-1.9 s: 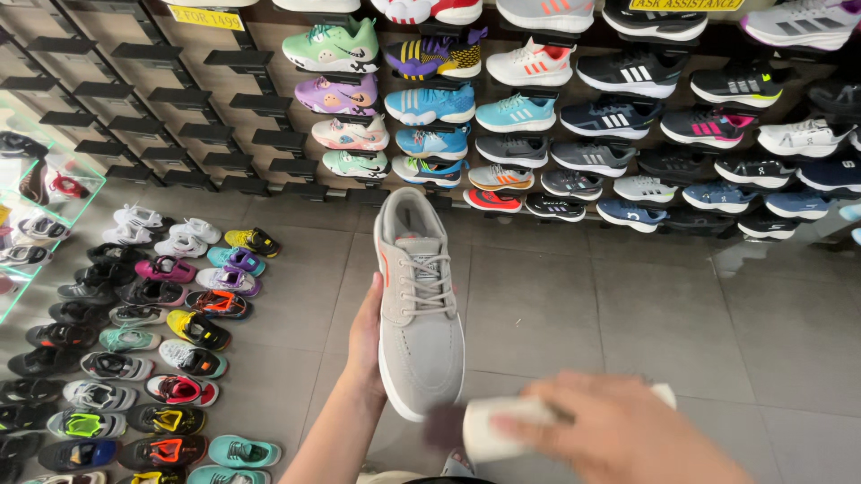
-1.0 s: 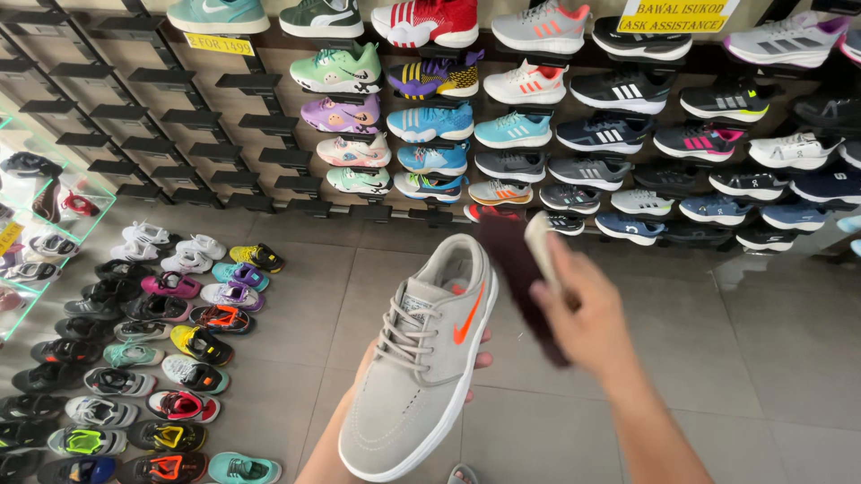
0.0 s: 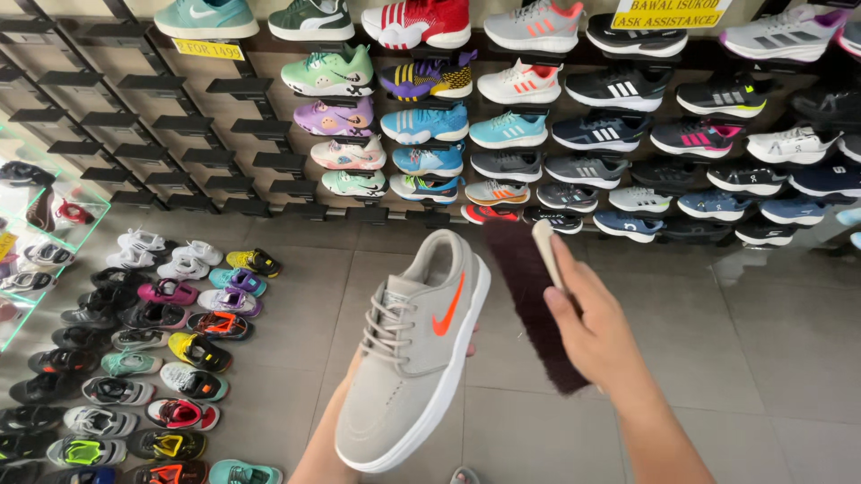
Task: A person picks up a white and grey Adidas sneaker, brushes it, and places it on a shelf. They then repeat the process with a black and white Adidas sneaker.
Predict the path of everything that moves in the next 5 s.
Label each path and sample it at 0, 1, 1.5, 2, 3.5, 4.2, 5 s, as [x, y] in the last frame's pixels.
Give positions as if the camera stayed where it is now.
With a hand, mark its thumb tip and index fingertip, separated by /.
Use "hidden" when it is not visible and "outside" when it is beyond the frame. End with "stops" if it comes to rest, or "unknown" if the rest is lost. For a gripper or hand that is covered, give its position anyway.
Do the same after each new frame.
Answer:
grey Nike sneaker with orange swoosh: [414, 350] [374, 326] [328, 337] [321, 318] [302, 290] [289, 302] [295, 304]
dark-bristled brush with cream handle: [541, 304] [481, 277] [443, 266] [373, 310] [378, 447] [463, 355] [414, 362]
left hand: [445, 300]/[461, 302] [378, 310]/[392, 315] [339, 253]/[313, 295] [326, 290]/[356, 300] [260, 285]/[299, 269] [291, 340]/[280, 298] [296, 339]/[278, 325]
right hand: [549, 313]/[550, 259] [489, 297]/[486, 242] [448, 277]/[441, 233] [409, 350]/[386, 304] [411, 467]/[362, 437] [465, 347]/[467, 299] [425, 388]/[433, 340]

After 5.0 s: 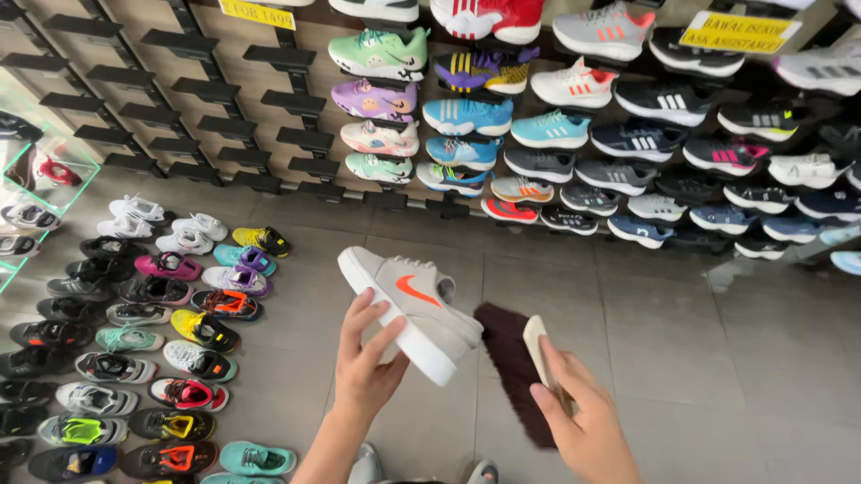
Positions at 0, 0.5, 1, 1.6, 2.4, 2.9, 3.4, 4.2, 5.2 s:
grey Nike sneaker with orange swoosh: [412, 309] [387, 307] [404, 318] [400, 321] [413, 329] [435, 364] [436, 368] [437, 382] [432, 370]
dark-bristled brush with cream handle: [525, 371] [530, 377] [518, 331] [552, 372] [591, 393] [516, 423] [532, 429] [574, 407] [563, 403]
left hand: [408, 345]/[402, 332] [389, 340]/[378, 327] [418, 355]/[371, 323] [408, 355]/[373, 321] [369, 342]/[391, 320] [420, 331]/[455, 328] [448, 336]/[468, 322] [441, 344]/[478, 336] [436, 346]/[465, 334]
right hand: [541, 398]/[543, 350] [556, 406]/[536, 363] [530, 365]/[526, 331] [555, 366]/[560, 329] [606, 393]/[598, 360] [536, 446]/[529, 386] [550, 450]/[546, 382] [585, 422]/[584, 361] [572, 436]/[577, 366]

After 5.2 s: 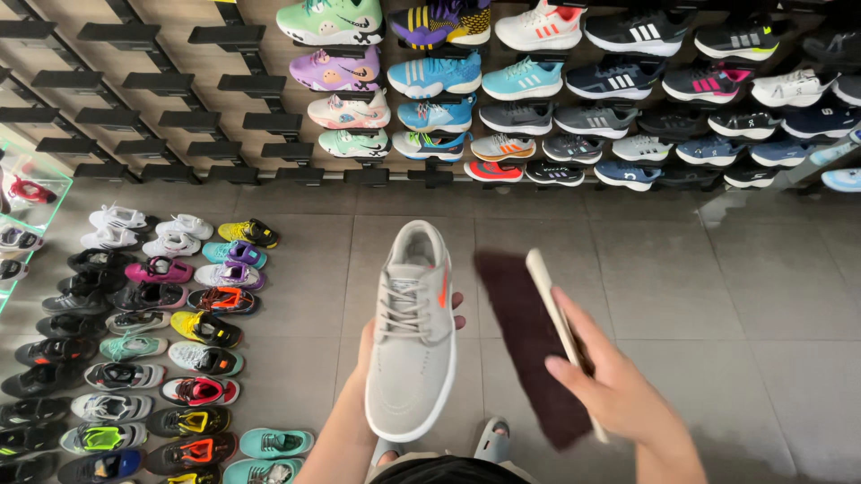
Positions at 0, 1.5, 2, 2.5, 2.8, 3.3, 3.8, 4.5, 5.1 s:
grey Nike sneaker with orange swoosh: [412, 331] [445, 320] [443, 310] [440, 312] [422, 297] [421, 289] [419, 289] [422, 297] [423, 295]
dark-bristled brush with cream handle: [541, 346] [537, 335] [549, 329] [548, 332] [525, 409] [543, 379] [525, 324] [570, 327] [580, 332]
left hand: [412, 307]/[442, 291] [412, 290]/[451, 294] [404, 287]/[447, 282] [400, 293]/[438, 288] [384, 290]/[413, 280] [390, 290]/[399, 278] [428, 319]/[411, 295] [429, 325]/[401, 298] [426, 324]/[391, 291]
right hand: [551, 375]/[553, 309] [557, 375]/[553, 310] [564, 360]/[567, 293] [562, 366]/[563, 298] [568, 447]/[530, 380] [589, 406]/[541, 362] [547, 355]/[539, 315] [589, 343]/[592, 304] [601, 341]/[604, 304]

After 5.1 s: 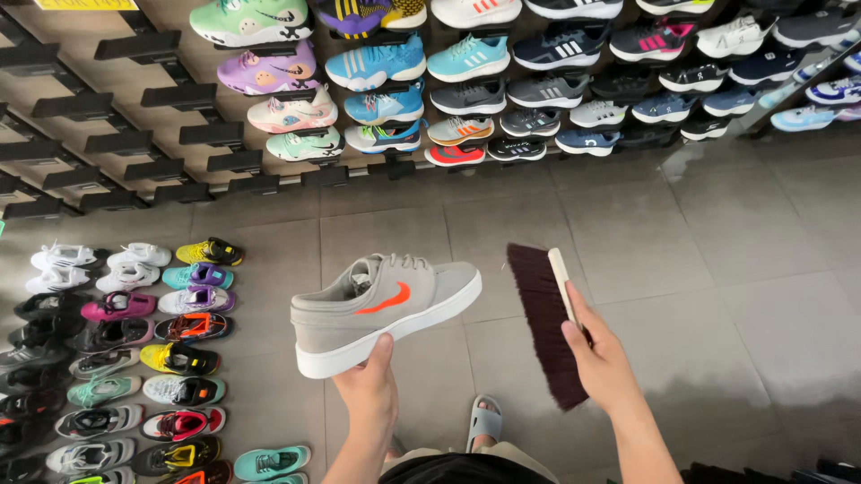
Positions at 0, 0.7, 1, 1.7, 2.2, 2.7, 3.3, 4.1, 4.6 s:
grey Nike sneaker with orange swoosh: [382, 312] [411, 337] [425, 343] [400, 333] [405, 348] [414, 362] [410, 363] [414, 304] [344, 290]
dark-bristled brush with cream handle: [549, 324] [539, 322] [503, 300] [491, 381] [486, 370] [490, 341] [521, 373] [521, 325] [492, 316]
left hand: [388, 344]/[349, 312] [373, 307]/[414, 301] [408, 305]/[456, 297] [401, 291]/[441, 283] [401, 305]/[438, 303] [406, 315]/[430, 315] [406, 320]/[430, 310] [410, 325]/[392, 289] [351, 322]/[310, 306]
right hand: [570, 331]/[570, 292] [560, 326]/[558, 287] [523, 313]/[523, 269] [524, 416]/[508, 358] [522, 401]/[510, 350] [545, 387]/[507, 345] [566, 400]/[526, 362] [547, 351]/[539, 296] [494, 312]/[506, 277]

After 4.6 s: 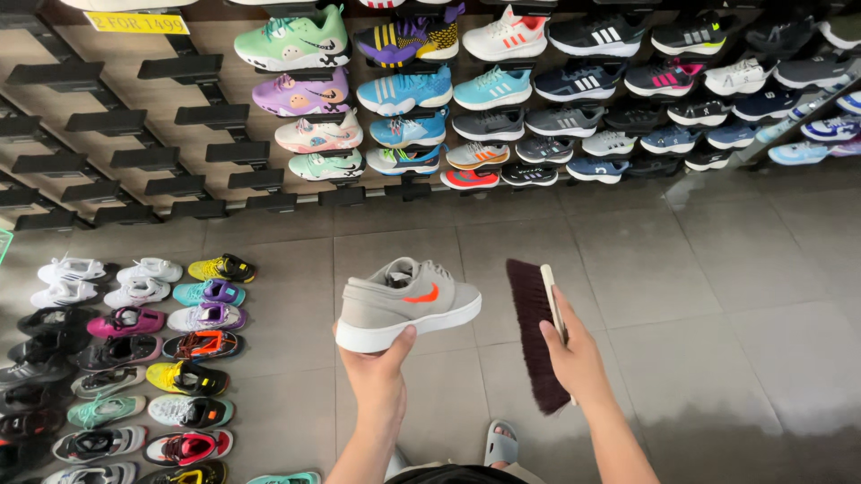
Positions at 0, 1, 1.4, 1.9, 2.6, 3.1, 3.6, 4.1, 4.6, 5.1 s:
grey Nike sneaker with orange swoosh: [405, 305] [399, 294] [410, 290] [428, 290] [441, 325] [445, 338] [431, 350] [447, 301] [501, 253] [562, 302]
dark-bristled brush with cream handle: [541, 335] [515, 310] [488, 301] [497, 306] [520, 368] [530, 430] [501, 378] [532, 319] [601, 349] [634, 322]
left hand: [414, 336]/[370, 320] [417, 330]/[362, 314] [427, 322]/[376, 319] [433, 320]/[397, 299] [398, 298]/[428, 301] [417, 296]/[441, 312] [402, 317]/[409, 354] [411, 238]/[388, 251] [461, 228]/[484, 221] [509, 347]/[503, 310]
right hand: [545, 330]/[553, 297] [521, 305]/[525, 270] [513, 322]/[507, 288] [526, 330]/[517, 292] [576, 393]/[539, 355] [585, 439]/[534, 402] [535, 402]/[517, 355] [548, 332]/[543, 283] [623, 340]/[594, 309] [642, 313]/[625, 281]

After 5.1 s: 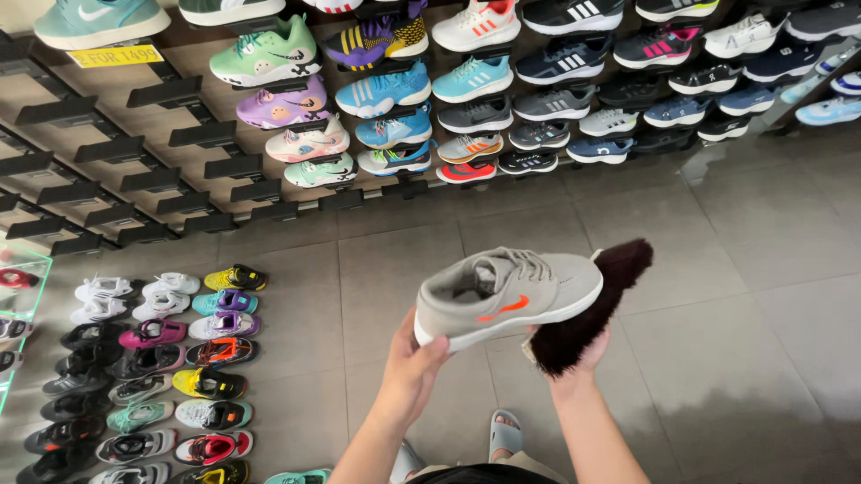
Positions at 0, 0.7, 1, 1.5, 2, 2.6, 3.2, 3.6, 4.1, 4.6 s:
grey Nike sneaker with orange swoosh: [504, 296] [476, 315] [456, 298] [484, 275] [516, 270] [502, 236] [428, 237] [407, 251] [375, 244] [344, 217]
dark-bristled brush with cream handle: [595, 309] [579, 301] [594, 290] [561, 302] [608, 230] [590, 208] [518, 213] [505, 136] [471, 162] [471, 313]
left hand: [447, 345]/[450, 308] [464, 432]/[464, 375] [408, 390]/[474, 348] [480, 370]/[502, 324] [519, 377]/[527, 312] [502, 346]/[522, 281] [438, 353]/[468, 283] [411, 375]/[423, 290] [368, 358]/[402, 277] [355, 316]/[364, 246]
right hand: [601, 300]/[584, 267] [589, 290]/[565, 257] [617, 299]/[594, 266] [587, 326]/[604, 261] [642, 254]/[653, 193] [627, 235]/[629, 174] [555, 252]/[561, 181] [535, 166]/[549, 105] [497, 183]/[521, 130] [489, 325]/[496, 276]

